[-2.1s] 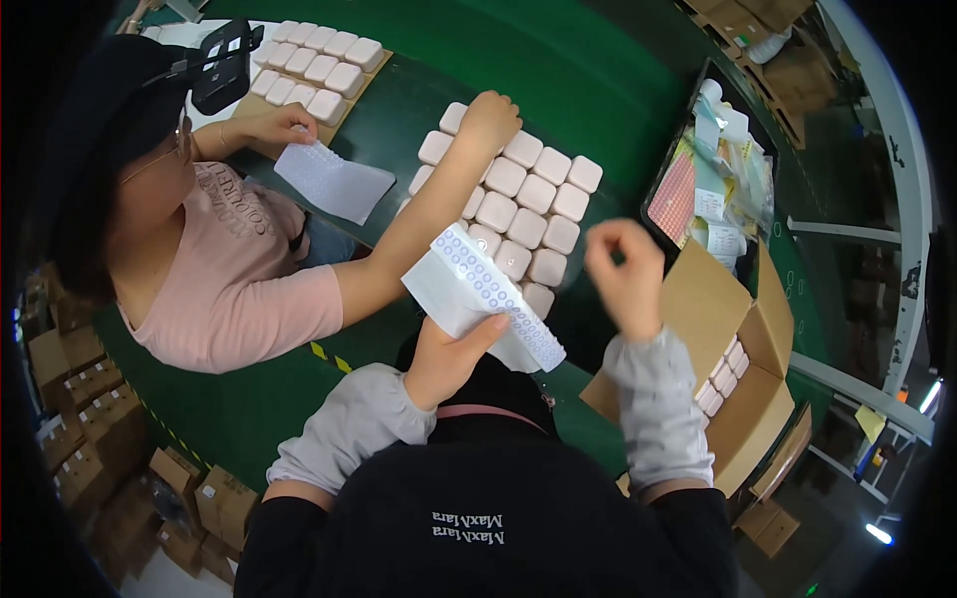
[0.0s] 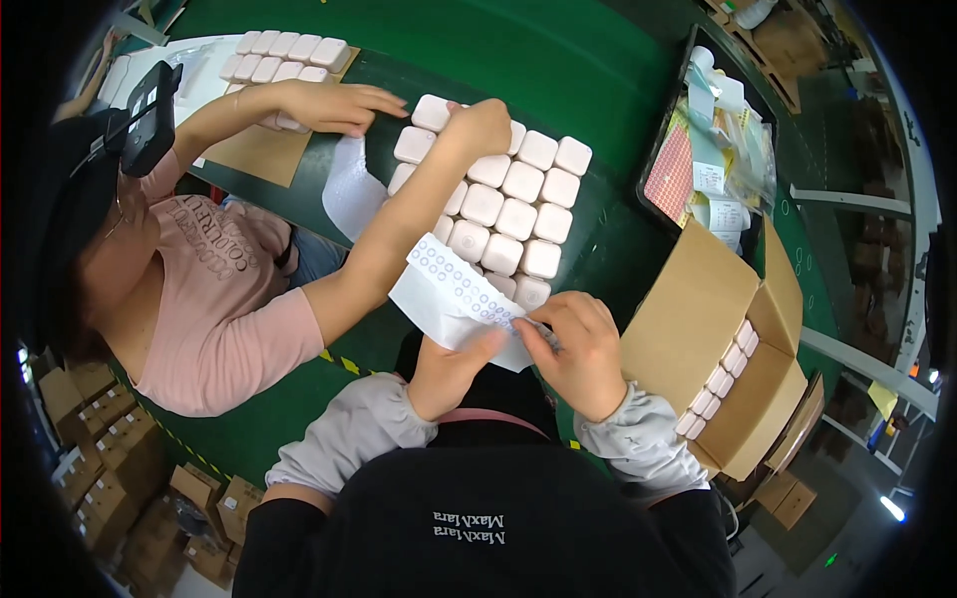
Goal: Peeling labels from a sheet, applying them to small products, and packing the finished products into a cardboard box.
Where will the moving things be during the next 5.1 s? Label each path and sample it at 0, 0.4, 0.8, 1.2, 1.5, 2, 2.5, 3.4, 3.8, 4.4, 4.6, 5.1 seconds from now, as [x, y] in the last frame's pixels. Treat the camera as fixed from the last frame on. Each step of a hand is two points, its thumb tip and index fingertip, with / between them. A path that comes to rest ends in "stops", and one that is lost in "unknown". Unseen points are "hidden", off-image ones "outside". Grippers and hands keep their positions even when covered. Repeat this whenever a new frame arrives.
white sheet of round labels: [461, 300] [461, 305] [456, 312] [453, 310] [462, 316] [459, 329] [452, 329] [461, 322] [451, 320] [440, 321] [445, 320] [454, 337]
left hand: [497, 330]/[499, 307] [502, 333]/[500, 307] [495, 336]/[492, 311] [493, 337]/[489, 312] [494, 343]/[490, 319] [491, 358]/[486, 331] [482, 354]/[479, 330] [509, 343]/[504, 314] [504, 343]/[507, 329] [497, 344]/[501, 329] [494, 346]/[495, 328] [497, 368]/[495, 345]
right hand: [526, 327]/[536, 316] [525, 332]/[531, 320] [523, 335]/[524, 326] [525, 329]/[526, 326] [594, 204]/[597, 200] [583, 184]/[585, 184] [588, 201]/[584, 191] [538, 346]/[544, 340] [534, 348]/[539, 340] [526, 343]/[525, 335] [551, 294]/[552, 291] [575, 220]/[577, 221]

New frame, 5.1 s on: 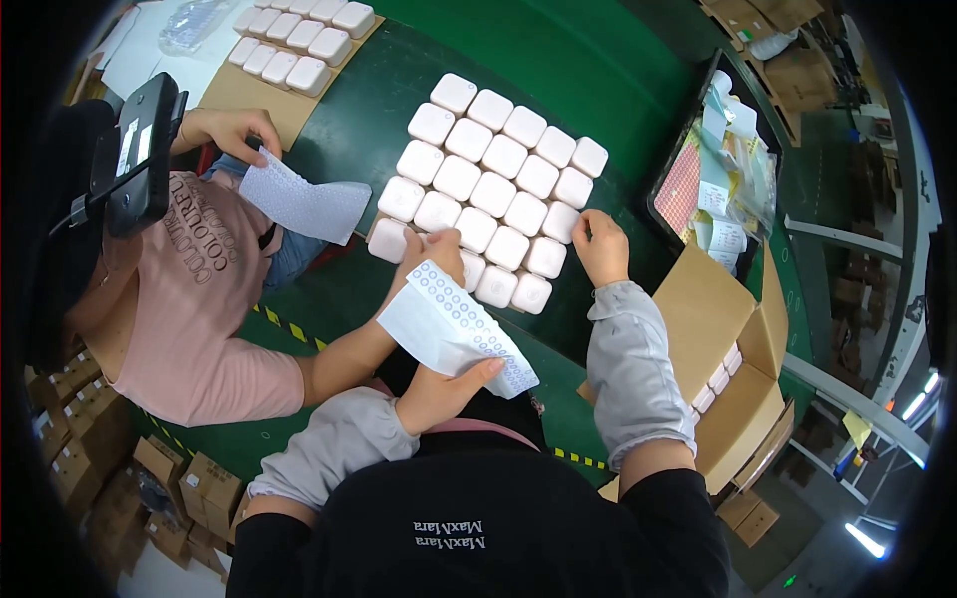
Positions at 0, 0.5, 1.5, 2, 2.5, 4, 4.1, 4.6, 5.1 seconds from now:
white sheet of round labels: [453, 329] [452, 328] [469, 325] [448, 324] [441, 318] stops
right hand: [582, 222]/[584, 223] [576, 227]/[578, 226] [555, 354]/[564, 348] [545, 354]/[547, 347] [581, 282]/[584, 280] [594, 277]/[594, 263] [584, 307]/[586, 296] [541, 355]/[550, 345] [536, 363]/[543, 358]

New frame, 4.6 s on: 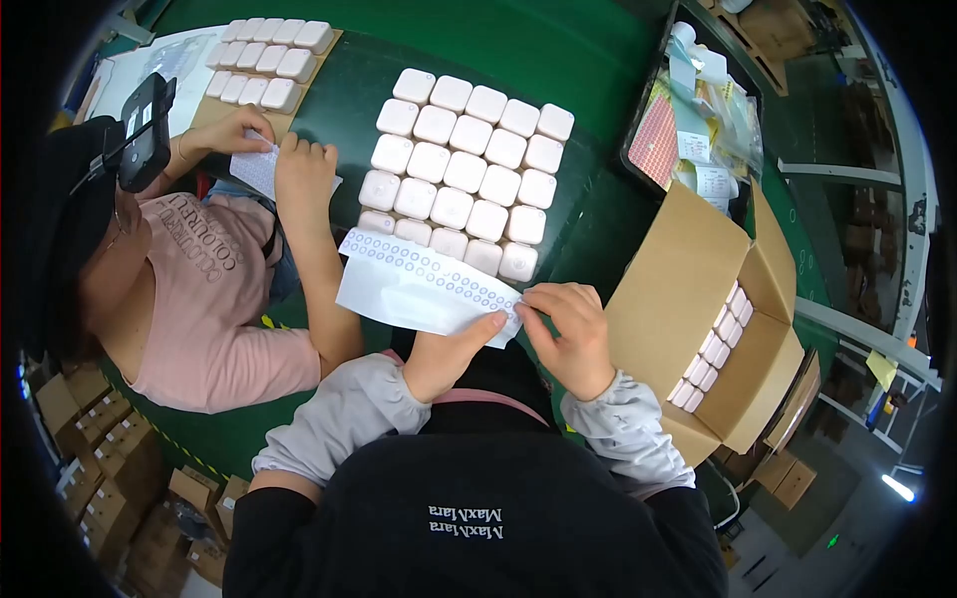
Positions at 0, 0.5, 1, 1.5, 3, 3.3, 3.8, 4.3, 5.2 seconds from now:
white sheet of round labels: [426, 289] [421, 289] [422, 301] [421, 305] [502, 336] [504, 367] [504, 374] [452, 426] [414, 434]
left hand: [497, 318]/[498, 299] [493, 321]/[497, 307] [485, 337]/[486, 320] [482, 347]/[480, 330] [442, 342]/[414, 268] [516, 384]/[536, 331] [508, 370]/[503, 348] [490, 416]/[484, 395] [445, 413]/[443, 404]
right hand: [524, 312]/[530, 300] [520, 321]/[526, 315] [549, 268]/[550, 264] [540, 261]/[541, 257] [590, 347]/[585, 340] [566, 340]/[563, 335] [559, 342]/[559, 331] [516, 402]/[516, 392] [473, 411]/[460, 407]

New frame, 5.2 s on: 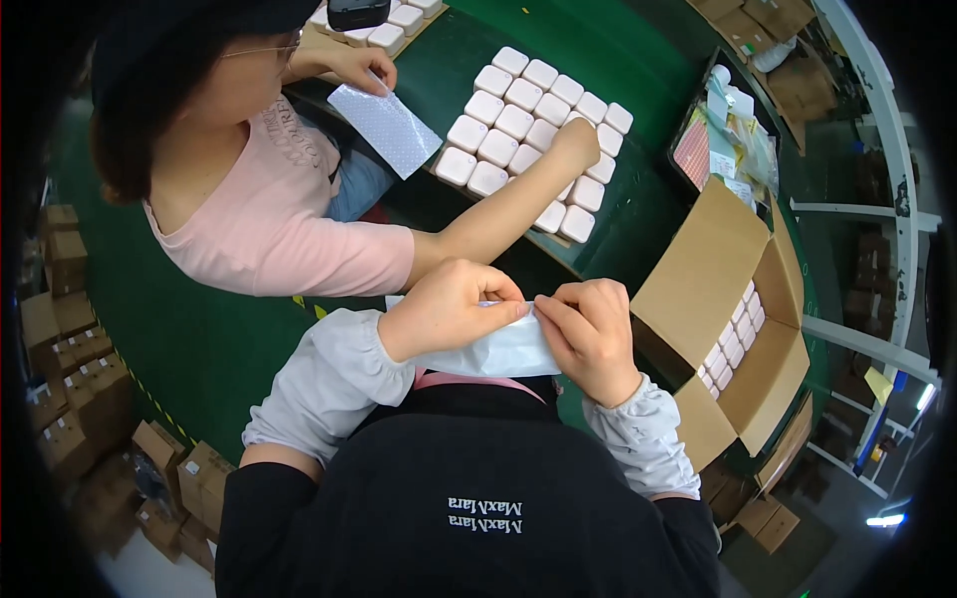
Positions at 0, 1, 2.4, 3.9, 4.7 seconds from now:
white sheet of round labels: [483, 338] [507, 309] [502, 302] [487, 296] [506, 306]
left hand: [523, 313]/[517, 311] [544, 280]/[537, 282] [526, 275]/[521, 274] [510, 262]/[509, 258] [522, 270]/[522, 271]
right hand: [551, 317]/[547, 300] [577, 292]/[575, 270] [575, 214]/[579, 215] [549, 259]/[545, 242] [563, 269]/[556, 255]

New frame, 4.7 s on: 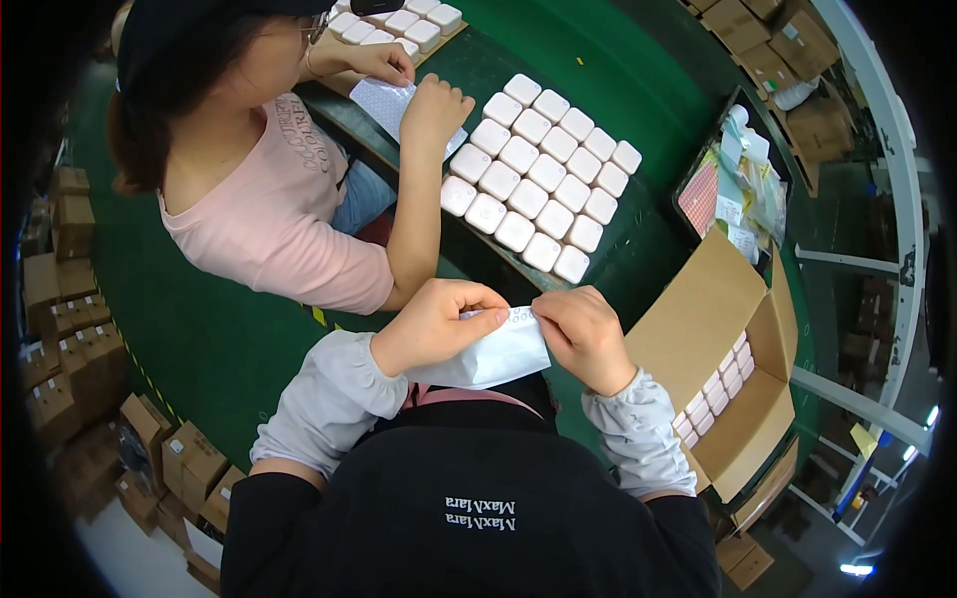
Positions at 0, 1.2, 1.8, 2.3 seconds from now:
white sheet of round labels: [484, 350] [491, 356] [474, 352] [465, 357]
left hand: [504, 318]/[505, 317] [529, 325]/[535, 323] [509, 326]/[511, 320] [496, 331]/[497, 325]
right hand: [545, 318]/[539, 305] [547, 324]/[549, 311] [567, 274]/[570, 274] [574, 223]/[576, 222]

